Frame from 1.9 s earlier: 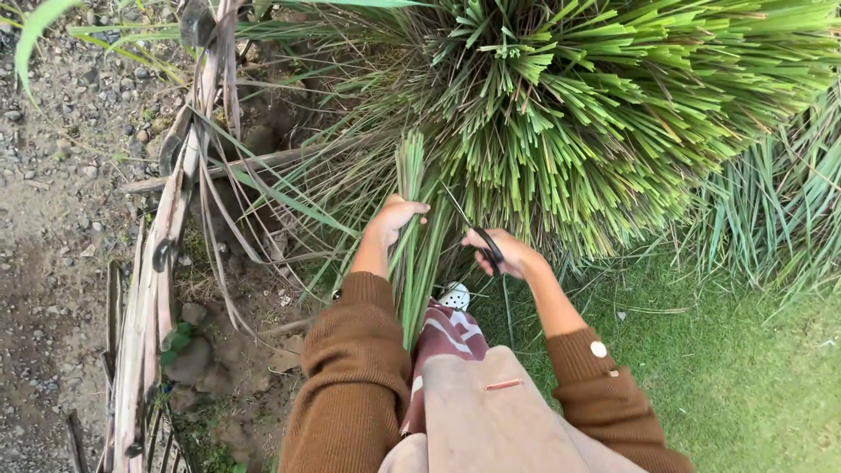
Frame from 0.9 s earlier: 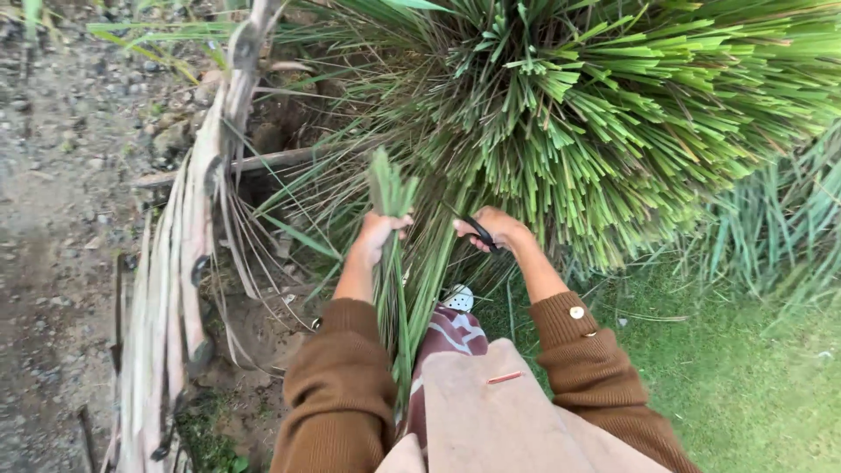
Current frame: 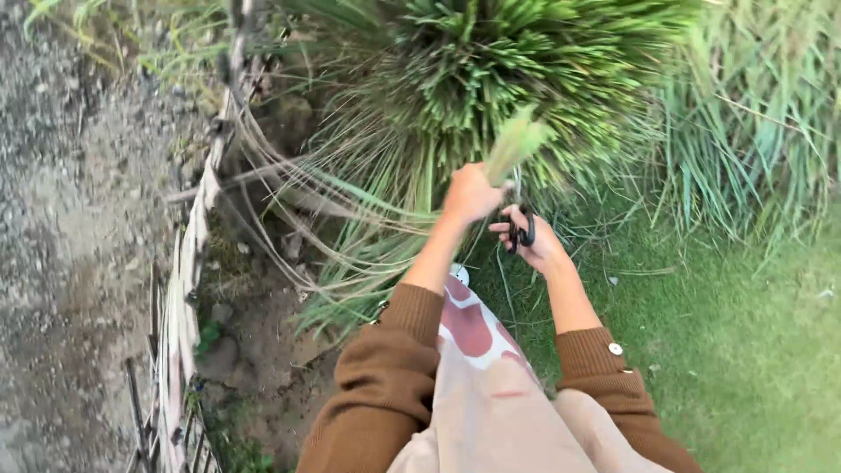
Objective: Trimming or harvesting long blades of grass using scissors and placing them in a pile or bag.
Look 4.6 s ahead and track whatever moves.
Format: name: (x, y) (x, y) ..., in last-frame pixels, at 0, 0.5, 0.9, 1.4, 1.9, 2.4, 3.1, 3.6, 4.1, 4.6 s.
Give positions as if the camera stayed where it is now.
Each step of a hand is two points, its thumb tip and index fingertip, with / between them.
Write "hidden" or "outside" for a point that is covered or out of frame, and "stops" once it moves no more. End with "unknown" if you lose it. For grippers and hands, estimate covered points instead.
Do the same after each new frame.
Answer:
black-handled scissors: (518, 210) (574, 271) (539, 311) (616, 355) (705, 296) (820, 177) outside outside outside (779, 181)
bundle of long grass blades: (453, 210) (495, 251) (501, 288) (586, 331) (694, 292) (783, 190) outside outside hidden hidden
left hand: (514, 186)/(501, 175) (569, 252)/(558, 238) (576, 289)/(565, 271) (654, 315)/(635, 295) (766, 270)/(729, 242) (815, 212)/(791, 174) outside outside outside (701, 182)/(693, 178)
right hand: (510, 207)/(502, 213) (562, 261)/(563, 255) (515, 307)/(529, 284) (589, 359)/(593, 322) (686, 289)/(700, 266) (801, 169)/(805, 148) outside outside outside (782, 186)/(770, 197)

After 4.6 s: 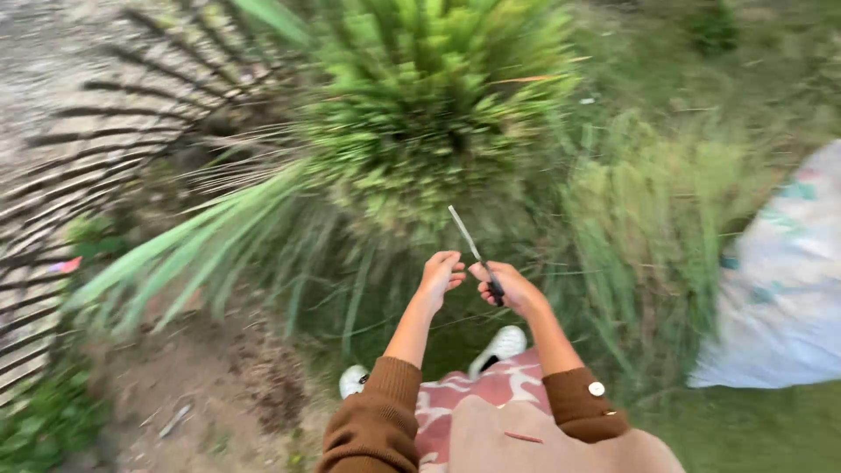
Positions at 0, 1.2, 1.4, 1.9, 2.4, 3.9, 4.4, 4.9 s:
black-handled scissors: (480, 261) (321, 212) (318, 204) (313, 193) (304, 171) (307, 172) (311, 177) (308, 204)
bundle of long grass blades: (217, 230) (217, 230) (217, 230) (236, 207) (242, 199) (271, 201) (273, 194) (282, 206)
left hand: (456, 253)/(459, 252) (300, 201)/(295, 188) (287, 187)/(287, 164) (291, 181)/(283, 164) (288, 187)/(293, 176) (292, 187)/(296, 184) (289, 177)/(294, 177) (302, 193)/(298, 197)
right hand: (475, 263)/(475, 274) (313, 213)/(322, 225) (310, 206)/(319, 217) (303, 195)/(309, 207) (295, 162)/(302, 183) (298, 162)/(301, 188) (304, 173)/(307, 190) (297, 203)/(302, 213)

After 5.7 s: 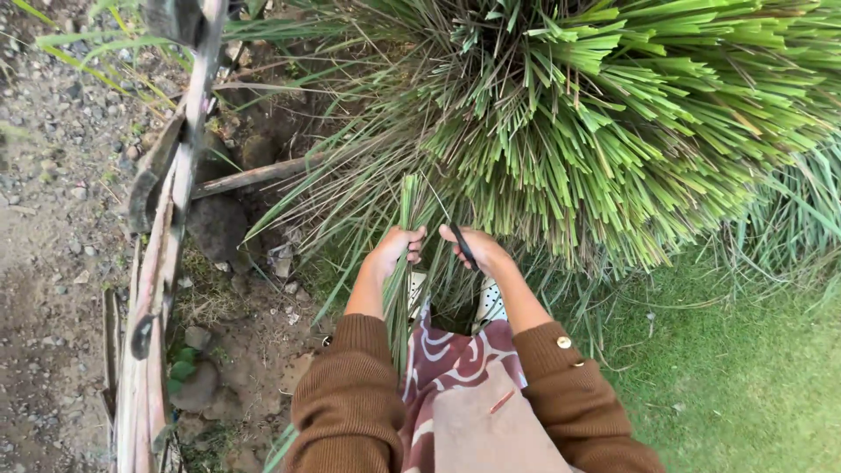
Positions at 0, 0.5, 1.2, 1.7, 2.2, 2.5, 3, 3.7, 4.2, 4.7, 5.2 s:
black-handled scissors: (453, 230) (460, 225) (451, 220) (458, 247) (467, 245) (469, 237) (460, 220) (448, 214) (440, 190) (456, 229) (467, 218)
bundle of long grass blades: (401, 263) (397, 262) (394, 253) (379, 232) (375, 219) (414, 220) (404, 225) (384, 212) (392, 215) (371, 236) (337, 270)
left hand: (427, 228)/(422, 233) (421, 224)/(419, 231) (419, 223)/(411, 231) (393, 196)/(387, 188) (404, 198)/(383, 160) (428, 198)/(422, 182) (425, 182)/(424, 190) (407, 180)/(409, 183) (414, 182)/(409, 189) (403, 220)/(399, 198) (400, 247)/(398, 248)
right hand: (439, 225)/(445, 240) (447, 222)/(451, 235) (440, 215)/(443, 226) (450, 259)/(451, 249) (455, 253)/(456, 249) (460, 247)/(460, 242) (449, 222)/(452, 231) (432, 209)/(435, 220) (427, 203)/(431, 214) (444, 240)/(447, 240) (454, 225)/(454, 227)

